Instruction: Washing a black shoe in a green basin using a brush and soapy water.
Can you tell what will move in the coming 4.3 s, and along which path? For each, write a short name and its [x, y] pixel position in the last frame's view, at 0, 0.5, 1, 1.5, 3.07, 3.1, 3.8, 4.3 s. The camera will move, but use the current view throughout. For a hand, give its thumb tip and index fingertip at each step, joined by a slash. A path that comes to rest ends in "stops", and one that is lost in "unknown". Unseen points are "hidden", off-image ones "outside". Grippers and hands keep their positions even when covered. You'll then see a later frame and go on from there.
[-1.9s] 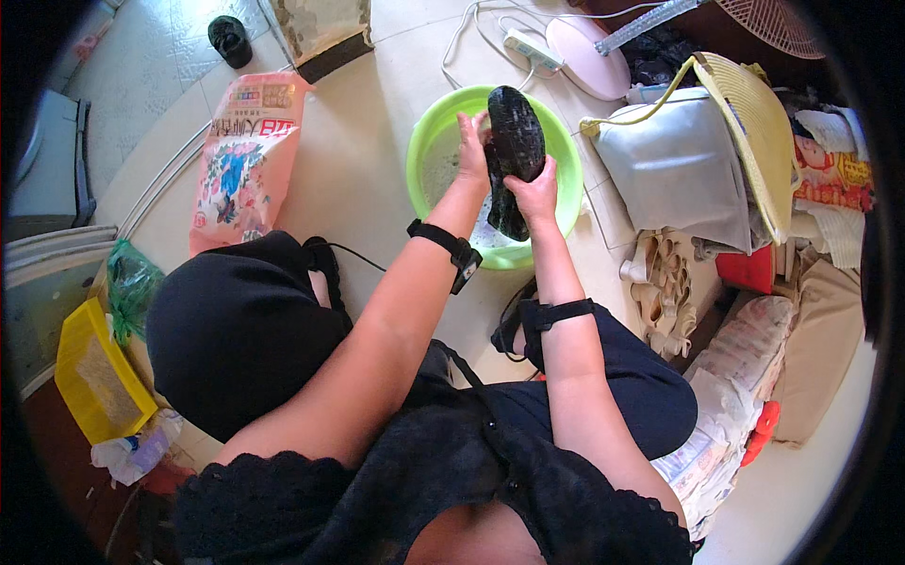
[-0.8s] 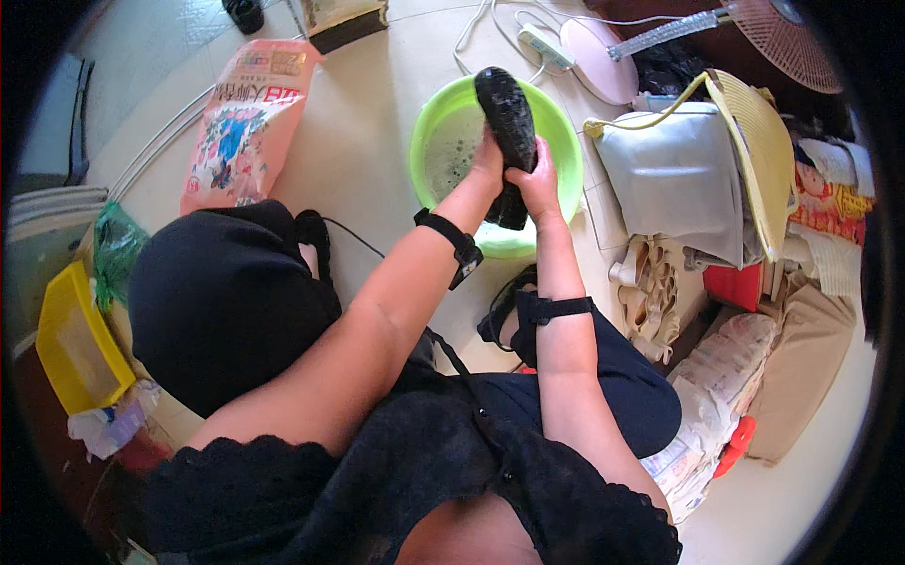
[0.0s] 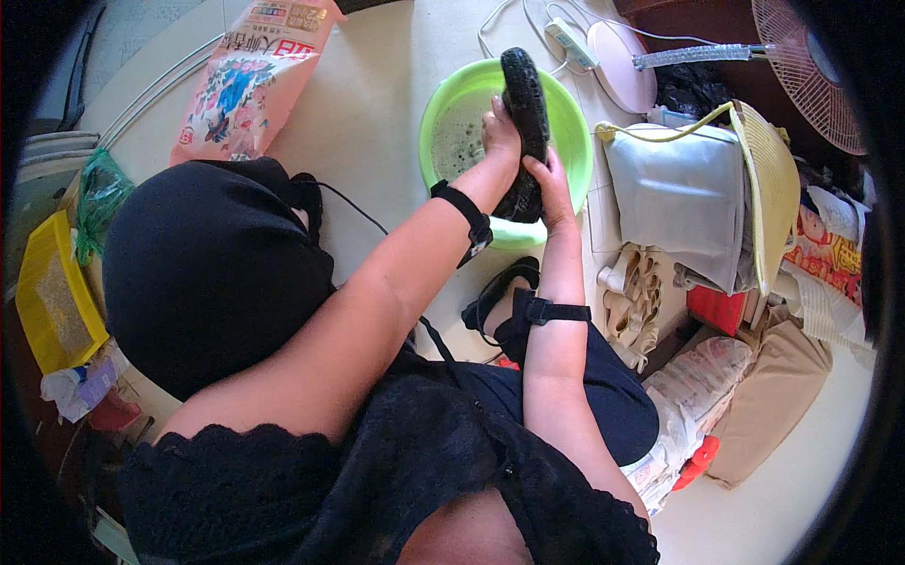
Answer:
wet black shoe: [526, 134] [569, 131] [576, 135] [571, 138] [625, 158] [631, 154] outside outside
left hand: [495, 98]/[509, 119] [545, 156]/[534, 170] [520, 142]/[518, 156] [532, 155]/[530, 170] [558, 152]/[561, 157] [558, 160]/[557, 163] [517, 196]/[521, 203] [489, 175]/[488, 180]
right hand: [524, 159]/[527, 142] [565, 151]/[556, 145] [583, 147]/[568, 132] [575, 150]/[560, 139] [651, 180]/[657, 171] [661, 178]/[667, 168] outside [527, 81]/[528, 87]

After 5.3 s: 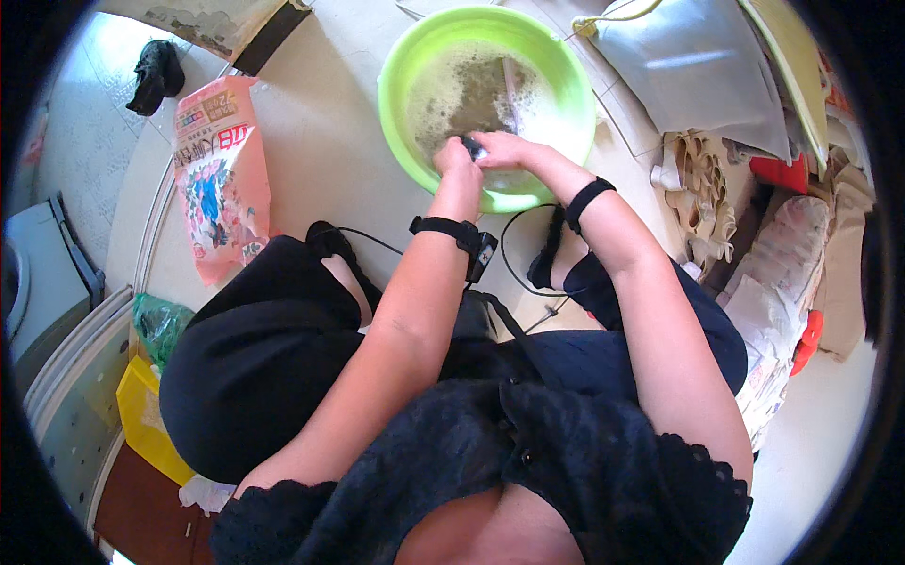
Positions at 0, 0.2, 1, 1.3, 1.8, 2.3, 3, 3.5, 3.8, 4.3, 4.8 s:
small black cloth bundle: [471, 147] [469, 143] [485, 126] [467, 117] [471, 125] [490, 139] [463, 128] [466, 106] [480, 114] [483, 140] [479, 147]
left hand: [456, 137]/[456, 134] [436, 122]/[441, 119] [472, 107]/[482, 108] [456, 112]/[469, 106] [464, 110]/[475, 110] [460, 126]/[455, 121] [433, 129]/[438, 126] [444, 103]/[453, 103] [456, 106]/[472, 114] [455, 142]/[457, 130] [451, 114]/[473, 117]
right hand: [474, 166]/[467, 143] [499, 163]/[499, 147] [487, 120]/[491, 120] [461, 120]/[475, 128] [467, 130]/[477, 136] [512, 129]/[510, 115] [466, 119]/[470, 119] [449, 115]/[459, 109] [473, 112]/[483, 116] [495, 160]/[496, 137] [463, 134]/[467, 132]

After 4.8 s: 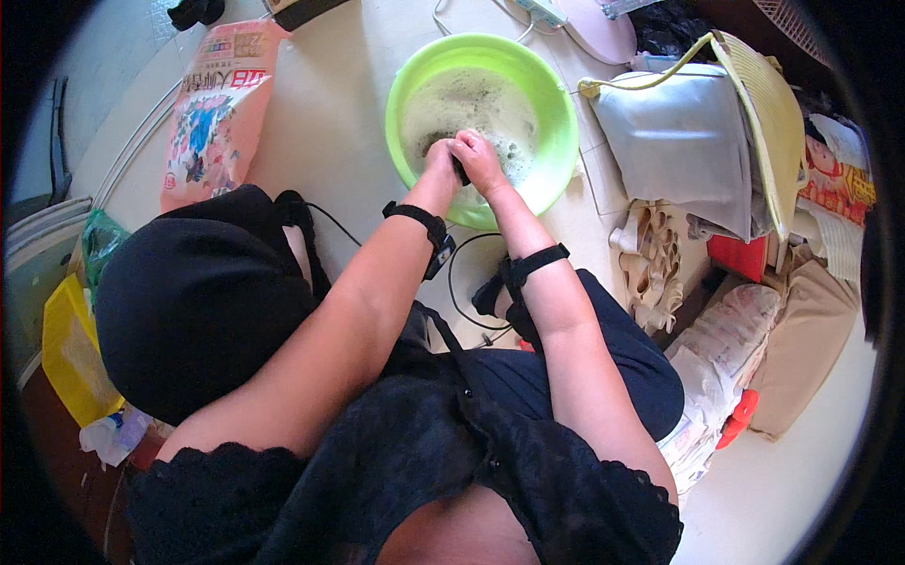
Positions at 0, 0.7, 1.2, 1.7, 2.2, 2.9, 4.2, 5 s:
small black cloth bundle: [460, 167] hidden hidden [504, 97] hidden hidden hidden hidden
lilac scrubbing brush: hidden hidden hidden hidden [468, 96] [490, 128] stops
red tote bag: hidden hidden hidden hidden hidden hidden [610, 392] [583, 358]
left hand: [445, 129]/[465, 137] [437, 129]/[469, 131] [462, 125]/[466, 141] [439, 140]/[451, 140] [431, 139]/[444, 142] [457, 139]/[461, 140] [424, 125]/[430, 125] [438, 133]/[455, 140]
right hand: [451, 148]/[456, 148] [460, 138]/[451, 134] [499, 84]/[503, 81] [473, 137]/[473, 123] [502, 104]/[493, 97] [512, 145]/[500, 136] [648, 438]/[651, 417] [600, 384]/[601, 388]

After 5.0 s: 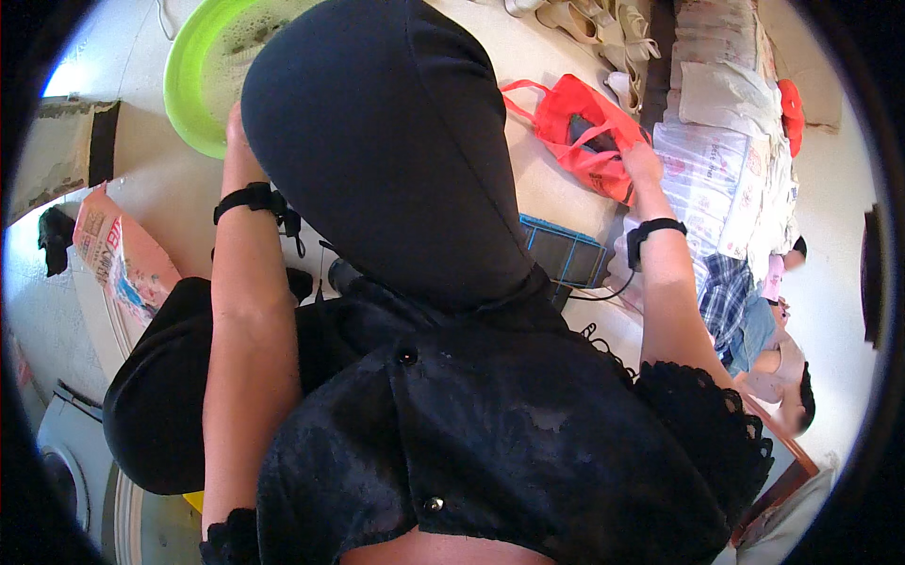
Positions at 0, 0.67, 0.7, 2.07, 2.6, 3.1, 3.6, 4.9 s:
red tote bag: [587, 137] [583, 131] [593, 135] [594, 151] [607, 160] [603, 163] [592, 151] hidden
dusty dark grey shoe: [591, 136] hidden hidden hidden [588, 157] [579, 168] [594, 166] [308, 44]
left hand: [250, 97]/[268, 84] [248, 97]/[260, 87] [248, 94]/[260, 84] [246, 100]/[253, 93] [256, 94]/[267, 85] [251, 110]/[261, 103] [232, 111]/[242, 105] [242, 100]/[270, 81]
right hand: [625, 151]/[629, 154] [574, 151]/[568, 136] [558, 148]/[549, 135] [574, 175]/[571, 163] [597, 174]/[599, 171] [582, 167]/[589, 167] [615, 155]/[607, 155] [289, 22]/[290, 13]

